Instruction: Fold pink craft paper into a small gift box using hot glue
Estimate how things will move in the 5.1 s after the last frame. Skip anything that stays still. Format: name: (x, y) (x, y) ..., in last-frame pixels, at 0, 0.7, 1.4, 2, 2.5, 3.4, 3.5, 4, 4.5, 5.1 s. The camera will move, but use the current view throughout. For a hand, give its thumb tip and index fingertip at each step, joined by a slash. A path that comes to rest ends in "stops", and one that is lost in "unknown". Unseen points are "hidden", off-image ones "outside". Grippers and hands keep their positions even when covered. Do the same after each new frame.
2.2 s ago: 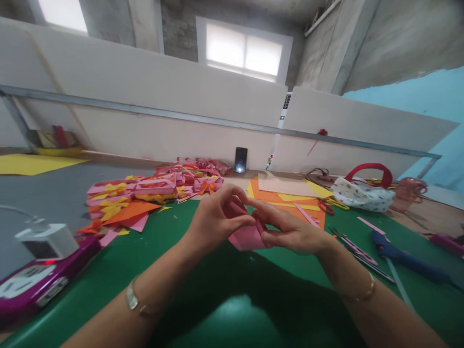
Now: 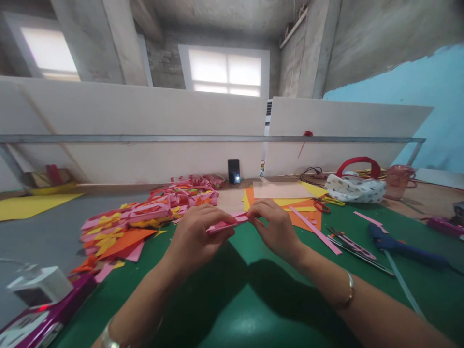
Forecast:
folded pink craft paper: (231, 222) (237, 223) (236, 225) (234, 226) (224, 244) (225, 257) (228, 261) (233, 257) (237, 225) (237, 230)
left hand: (233, 229)/(235, 225) (233, 225)/(233, 231) (237, 231)/(239, 222) (234, 226)/(232, 225) (229, 236)/(237, 209) (236, 246)/(229, 241) (234, 250)/(228, 243) (240, 243)/(236, 244) (242, 231)/(236, 231) (242, 232)/(240, 224)
right hand: (252, 217)/(248, 221) (249, 221)/(248, 225) (244, 227)/(242, 229) (241, 227)/(240, 226) (244, 225)/(241, 229) (244, 224)/(240, 225) (244, 226)/(240, 227) (248, 222)/(244, 227) (246, 223)/(240, 228) (243, 225)/(239, 229)

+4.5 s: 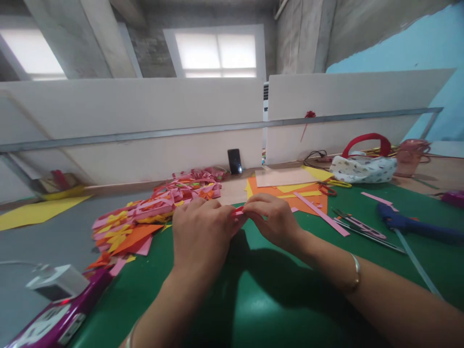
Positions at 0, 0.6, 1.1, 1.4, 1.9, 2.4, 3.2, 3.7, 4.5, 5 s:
folded pink craft paper: (239, 215) (239, 220) (228, 235) (220, 252) (225, 238) (236, 219) (228, 210) (226, 214) (230, 209) (230, 209)
left hand: (244, 219)/(238, 220) (244, 221)/(242, 213) (243, 223)/(237, 202) (247, 227)/(237, 196) (241, 229)/(239, 201) (237, 223)/(238, 206) (232, 226)/(244, 213) (233, 220)/(235, 217) (235, 215)/(235, 216) (236, 211)/(238, 209)
right hand: (248, 211)/(242, 217) (246, 214)/(241, 218) (248, 216)/(244, 218) (250, 216)/(243, 221) (246, 222)/(242, 224) (242, 222)/(243, 226) (248, 210)/(245, 214) (248, 212)/(245, 217) (251, 212)/(247, 219) (246, 213)/(246, 215)

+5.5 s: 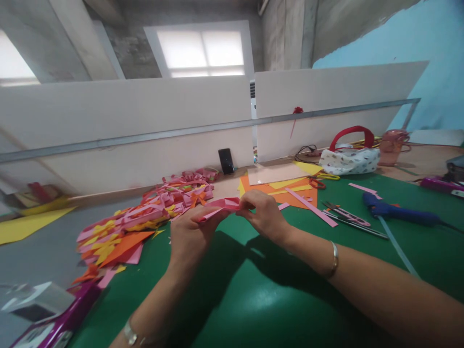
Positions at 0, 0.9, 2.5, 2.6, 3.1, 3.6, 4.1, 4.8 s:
folded pink craft paper: (221, 208) (220, 210) (230, 212) (230, 212) (226, 214) (228, 214) stops
blue hot glue gun: (393, 211) (393, 211) hidden (332, 250) (301, 248) (294, 254) (301, 254) (294, 264)
left hand: (225, 211)/(226, 208) (225, 217)/(225, 212) (235, 223)/(238, 219) (236, 225)/(239, 221) (240, 228)/(243, 224) (242, 228)/(245, 224) (240, 225)/(245, 226) (243, 229)/(247, 229)

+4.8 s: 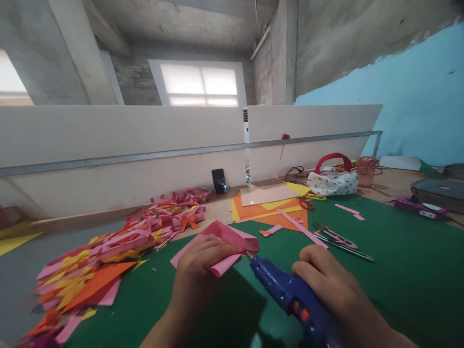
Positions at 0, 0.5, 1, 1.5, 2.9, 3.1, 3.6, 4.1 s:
folded pink craft paper: (226, 243) (230, 244) (232, 241) (231, 244) (238, 257) (237, 256) (231, 254) (229, 254)
blue hot glue gun: (290, 293) (330, 215) (349, 230) stops
left hand: (239, 256)/(243, 256) (240, 258)/(244, 254) (235, 254)/(237, 249) (238, 257)/(243, 255) (246, 268)/(256, 264) (246, 268)/(255, 264) (246, 266)/(258, 261) (248, 269)/(257, 266)
right hand: (294, 283)/(302, 293) (332, 227)/(333, 227) (278, 252)/(276, 248) (265, 253)/(258, 250) (266, 255)/(260, 262) (264, 254)/(259, 261) (263, 262)/(255, 265) (257, 260)/(252, 269)

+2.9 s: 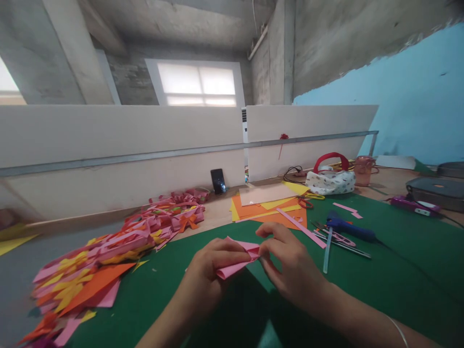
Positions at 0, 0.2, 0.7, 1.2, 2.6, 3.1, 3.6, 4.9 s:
folded pink craft paper: (239, 255) (238, 254) (232, 253) (230, 252) (237, 267) (235, 260) (235, 239) (233, 243)
left hand: (247, 266)/(257, 262) (248, 266)/(256, 262) (247, 264)/(259, 260) (249, 267)/(258, 264) (233, 265)/(234, 268) (229, 244)/(223, 230) (220, 233)/(243, 238) (228, 233)/(250, 245)
right hand: (267, 254)/(261, 261) (264, 252)/(260, 259) (263, 260)/(256, 263) (258, 258)/(253, 268) (256, 249)/(223, 234) (250, 276)/(231, 222) (233, 264)/(239, 208) (235, 283)/(230, 224)

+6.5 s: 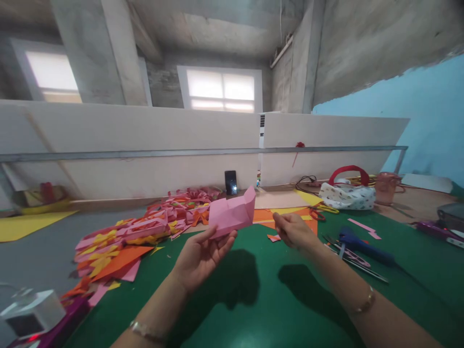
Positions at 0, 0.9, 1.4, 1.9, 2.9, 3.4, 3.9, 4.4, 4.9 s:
folded pink craft paper: (232, 214) (246, 248) (247, 240) (235, 224) (238, 231) (242, 240) (249, 227) (246, 232) (247, 252)
left hand: (220, 229)/(224, 226) (250, 272)/(250, 226) (252, 268)/(241, 277) (243, 243)/(243, 239) (246, 249)/(246, 253) (237, 270)/(234, 277) (244, 251)/(227, 224) (243, 246)/(238, 235) (235, 231)/(232, 225)
right hand: (270, 218)/(276, 230) (262, 249)/(252, 254) (252, 262)/(257, 265) (262, 228)/(274, 242) (253, 242)/(259, 251) (258, 260)/(253, 241) (267, 240)/(259, 234) (253, 248)/(253, 246) (265, 263)/(260, 261)

